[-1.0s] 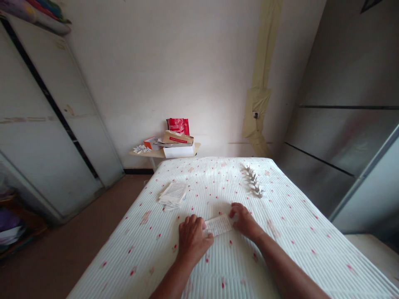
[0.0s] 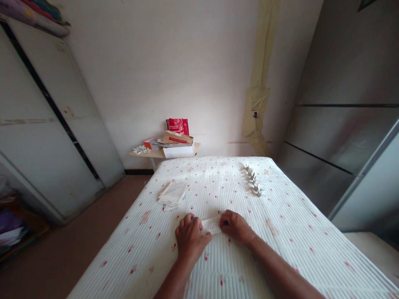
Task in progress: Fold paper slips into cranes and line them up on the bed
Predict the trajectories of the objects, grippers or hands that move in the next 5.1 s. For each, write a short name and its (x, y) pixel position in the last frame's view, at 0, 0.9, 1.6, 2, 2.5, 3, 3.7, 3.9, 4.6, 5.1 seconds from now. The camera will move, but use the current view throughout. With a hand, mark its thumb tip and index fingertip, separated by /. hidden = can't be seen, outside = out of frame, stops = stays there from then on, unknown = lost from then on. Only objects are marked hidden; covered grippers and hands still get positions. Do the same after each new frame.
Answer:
left hand: (206, 234)/(200, 230) (203, 232)/(203, 229) (197, 238)/(202, 221) (210, 232)/(209, 216) (209, 231)/(210, 216) (206, 227)/(211, 213) (196, 226)/(206, 226) (195, 226)/(205, 227) (195, 246)/(207, 241) (193, 248)/(206, 240)
right hand: (226, 227)/(221, 230) (223, 228)/(222, 229) (235, 225)/(227, 218) (228, 230)/(224, 214) (231, 223)/(226, 219) (225, 222)/(226, 224) (229, 227)/(214, 218) (230, 229)/(214, 219) (222, 242)/(218, 241) (227, 240)/(218, 235)

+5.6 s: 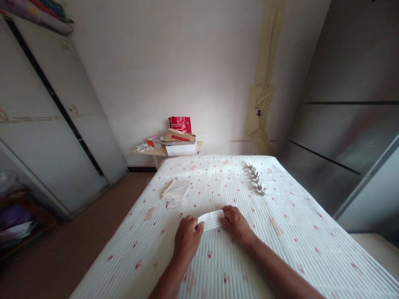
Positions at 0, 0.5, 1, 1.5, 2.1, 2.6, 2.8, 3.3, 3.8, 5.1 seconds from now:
left hand: (200, 222)/(200, 231) (201, 220)/(200, 223) (201, 221)/(200, 217) (203, 223)/(204, 220) (205, 224)/(204, 220) (205, 224)/(204, 220) (205, 224)/(203, 220) (210, 227)/(204, 214) (203, 230)/(199, 213) (200, 231)/(197, 213)
right hand: (222, 218)/(221, 223) (223, 218)/(221, 216) (223, 218)/(226, 214) (228, 218)/(227, 217) (218, 226)/(219, 212) (234, 222)/(229, 207) (229, 218)/(222, 212) (222, 223)/(218, 226) (223, 224)/(218, 227) (225, 224)/(222, 224)

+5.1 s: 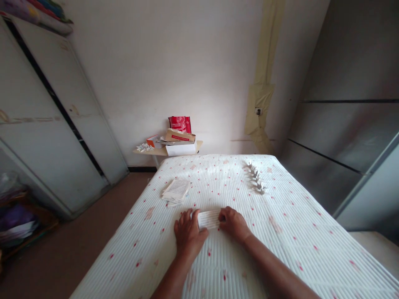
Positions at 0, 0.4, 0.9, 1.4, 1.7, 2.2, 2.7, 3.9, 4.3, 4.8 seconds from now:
left hand: (200, 230)/(197, 212) (198, 230)/(199, 212) (199, 230)/(197, 211) (200, 231)/(196, 212) (199, 230)/(197, 211) (198, 228)/(201, 218) (193, 228)/(203, 226) (200, 227)/(207, 225) (202, 229)/(210, 226) (209, 224)/(213, 225)
right hand: (225, 223)/(221, 223) (234, 220)/(225, 209) (217, 229)/(215, 205) (215, 232)/(213, 210) (216, 232)/(214, 211) (221, 225)/(217, 217) (217, 225)/(216, 224) (229, 226)/(228, 227) (226, 227)/(223, 227) (223, 224)/(221, 214)

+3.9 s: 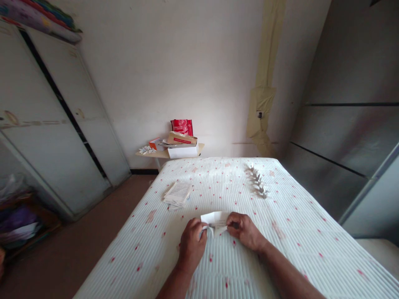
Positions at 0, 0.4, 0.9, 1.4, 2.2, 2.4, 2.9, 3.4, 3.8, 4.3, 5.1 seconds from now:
white printed paper slip: (215, 222) (215, 225) (216, 223) (217, 225) (219, 226) (217, 226) (217, 226) (217, 228) stops
left hand: (202, 231)/(208, 229) (203, 234)/(212, 230) (210, 229)/(215, 229) (216, 226)/(214, 224) (215, 229)/(212, 235) (216, 228)/(213, 236) (215, 228)/(214, 235) (216, 230)/(214, 236) (217, 228)/(210, 239) (215, 229)/(215, 237) (217, 230)/(217, 235)
right hand: (231, 231)/(230, 231) (228, 232)/(225, 231) (224, 228)/(222, 219) (221, 229)/(222, 232) (221, 231)/(220, 234) (219, 231)/(220, 233) (219, 230)/(217, 219) (217, 232)/(220, 234) (217, 236)/(223, 238) (218, 236)/(225, 238) (218, 234)/(219, 234)

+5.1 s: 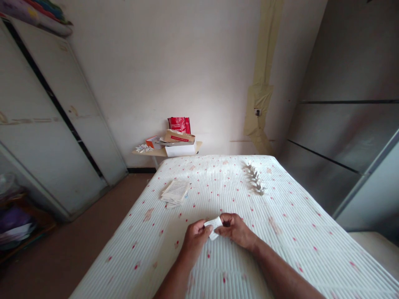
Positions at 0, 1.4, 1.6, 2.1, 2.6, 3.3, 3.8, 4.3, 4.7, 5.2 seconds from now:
left hand: (215, 227)/(214, 232) (205, 235)/(214, 236) (207, 241)/(217, 240) (206, 246)/(218, 244) (206, 247)/(218, 244) (209, 248)/(217, 248) (213, 248)/(219, 245) (214, 247)/(218, 245) (212, 247)/(219, 246) (210, 248)/(215, 250)
right hand: (216, 231)/(217, 231) (223, 224)/(223, 224) (224, 224)/(224, 222) (222, 234)/(221, 222) (225, 238)/(219, 216) (220, 233)/(216, 223) (229, 222)/(222, 216) (217, 212)/(215, 207) (211, 231)/(207, 219) (218, 216)/(213, 211)

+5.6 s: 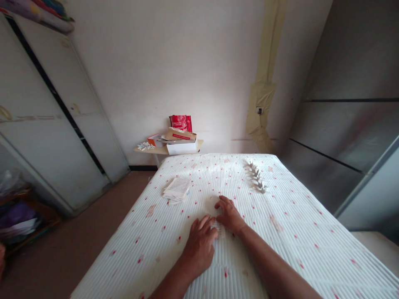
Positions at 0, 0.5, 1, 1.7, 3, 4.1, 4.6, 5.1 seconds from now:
white printed paper slip: (219, 228) (219, 227) (219, 227) (216, 226) (216, 218) (217, 218) (213, 216) (211, 217)
left hand: (205, 243)/(216, 240) (204, 245)/(216, 241) (203, 245)/(215, 241) (203, 244)/(215, 240) (210, 222)/(210, 222) (212, 212)/(214, 221) (211, 217)/(211, 219) (209, 217)/(210, 219)
right hand: (221, 218)/(215, 210) (227, 218)/(221, 208) (224, 228)/(218, 217) (226, 222)/(218, 217) (220, 213)/(223, 216) (220, 222)/(220, 226) (221, 213)/(221, 210) (221, 217)/(221, 220)

